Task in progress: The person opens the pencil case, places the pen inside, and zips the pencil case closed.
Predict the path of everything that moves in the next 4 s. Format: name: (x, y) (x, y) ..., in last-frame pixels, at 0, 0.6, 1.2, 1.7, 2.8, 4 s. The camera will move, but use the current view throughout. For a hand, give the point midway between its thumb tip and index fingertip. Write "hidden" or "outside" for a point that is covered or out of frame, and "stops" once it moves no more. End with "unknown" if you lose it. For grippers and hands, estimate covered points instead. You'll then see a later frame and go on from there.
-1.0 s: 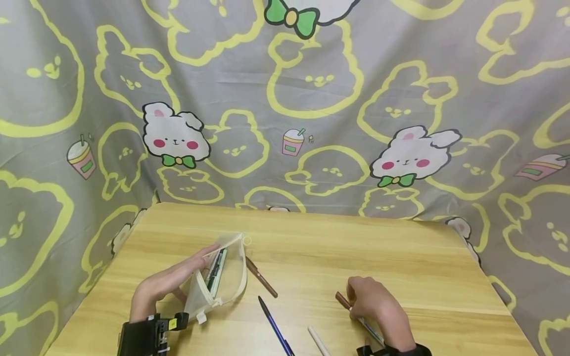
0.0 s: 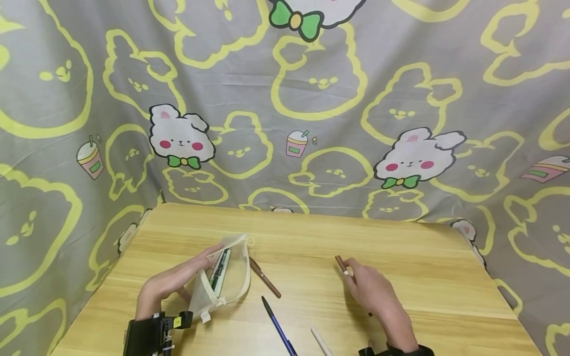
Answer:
white marker with brown cap: (354, 284) (347, 280) (337, 270) (310, 271) (245, 268) (224, 273)
right hand: (350, 271) (347, 272) (337, 265) (310, 266) (248, 265) (274, 283)

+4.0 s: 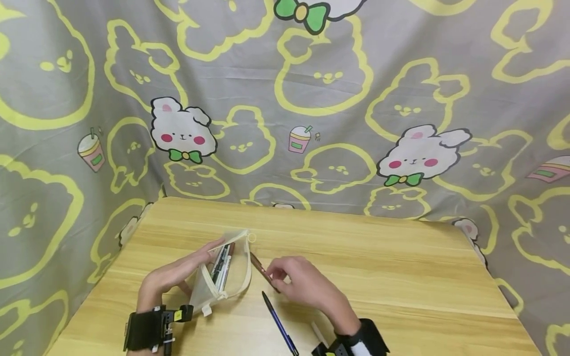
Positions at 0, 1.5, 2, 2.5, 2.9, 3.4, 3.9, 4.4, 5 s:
tan pen: hidden hidden hidden hidden (354, 304) (348, 266) stops
right hand: (275, 279) outside outside outside (358, 308) (353, 270) (355, 259) stops

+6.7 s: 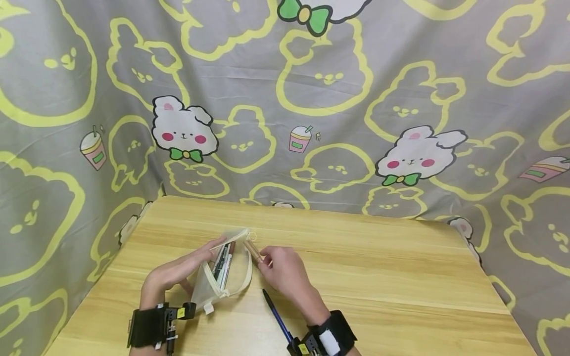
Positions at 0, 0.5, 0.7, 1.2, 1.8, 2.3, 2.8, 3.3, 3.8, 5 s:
tan pen: (264, 263) (241, 261) (234, 255) (218, 261) stops
brown pen: (266, 271) (266, 271) (266, 271) (266, 271) (264, 269) (265, 271) (273, 266) (278, 262) (278, 262) (239, 262)
right hand: (265, 260) (243, 259) (236, 259) (262, 251) (269, 268) (270, 274) (279, 270) (284, 266) (283, 265) (240, 263)

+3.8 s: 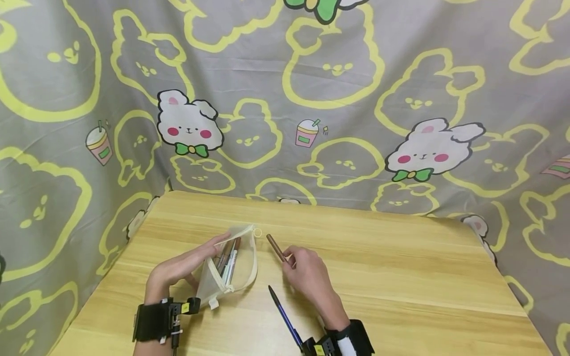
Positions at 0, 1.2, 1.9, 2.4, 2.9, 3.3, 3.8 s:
brown pen: (284, 259) (245, 259) (234, 263) stops
slim white pen: hidden hidden hidden (332, 338) (332, 338) (331, 338) (330, 322)
right hand: (289, 263) (246, 260) (272, 255) (309, 282) (328, 316) (335, 331) (333, 313)

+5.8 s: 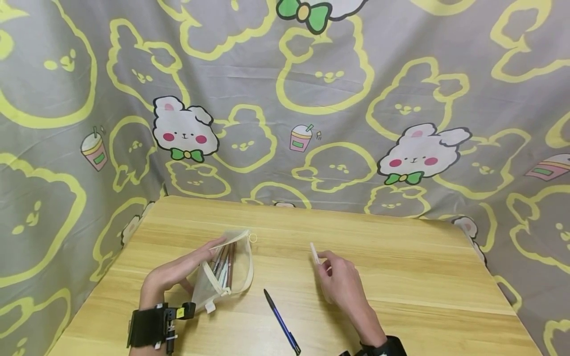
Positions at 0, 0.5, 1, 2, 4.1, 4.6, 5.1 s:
slim white pen: (322, 269) (310, 263) (273, 265) (227, 266) stops
blue and black pen: (282, 321) (282, 321) (282, 321) (282, 321) (299, 283) (304, 276) (303, 274)
right hand: (323, 262) (312, 261) (275, 261) (243, 253) (297, 281) (303, 273) (304, 270)

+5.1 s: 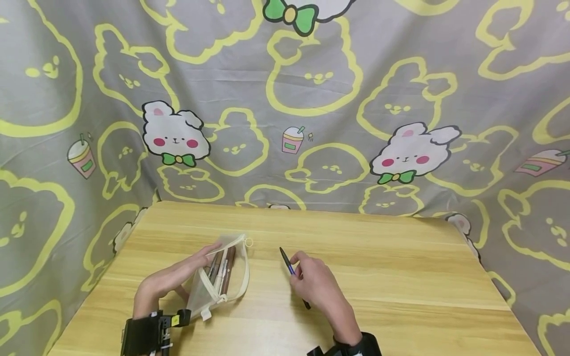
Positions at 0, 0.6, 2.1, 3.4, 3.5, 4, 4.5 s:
blue and black pen: (294, 277) (280, 278) (217, 269) hidden hidden hidden hidden
left hand: (223, 251) (221, 249) (224, 251) (233, 241) (234, 237) (251, 234) (254, 239)
right hand: (298, 273) (284, 274) (237, 263) (262, 242) stops

